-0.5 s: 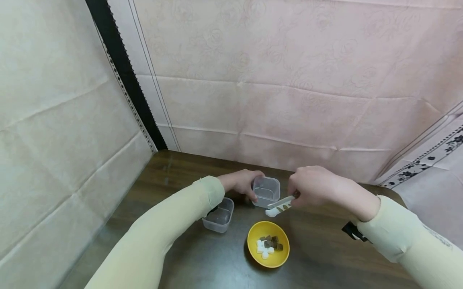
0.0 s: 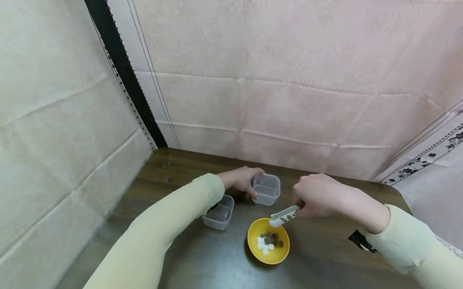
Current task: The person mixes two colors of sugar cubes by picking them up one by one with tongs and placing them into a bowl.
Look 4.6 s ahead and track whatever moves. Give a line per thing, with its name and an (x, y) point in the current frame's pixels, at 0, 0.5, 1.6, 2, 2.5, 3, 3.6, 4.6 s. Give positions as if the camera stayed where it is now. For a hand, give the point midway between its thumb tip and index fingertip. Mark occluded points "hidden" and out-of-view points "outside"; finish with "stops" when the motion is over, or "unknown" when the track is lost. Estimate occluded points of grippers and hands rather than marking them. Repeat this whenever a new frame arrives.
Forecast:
white-tipped tongs: (285, 215) (288, 225) (277, 235) (281, 229) (288, 218) (293, 214) (302, 209) (313, 219)
white sugar cube: (274, 222) (277, 231) (265, 242) hidden hidden hidden hidden hidden
left hand: (260, 186) (260, 185) (260, 185) (260, 185) (260, 185) (261, 185) (259, 182) (219, 168)
right hand: (300, 212) (302, 224) (290, 235) (295, 229) (307, 220) (306, 219) (310, 213) (319, 226)

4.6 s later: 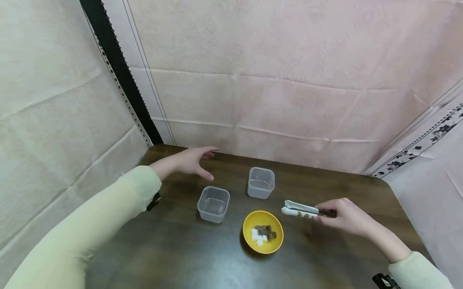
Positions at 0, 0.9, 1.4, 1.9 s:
left hand: (214, 163) (182, 184) (181, 190) (181, 193)

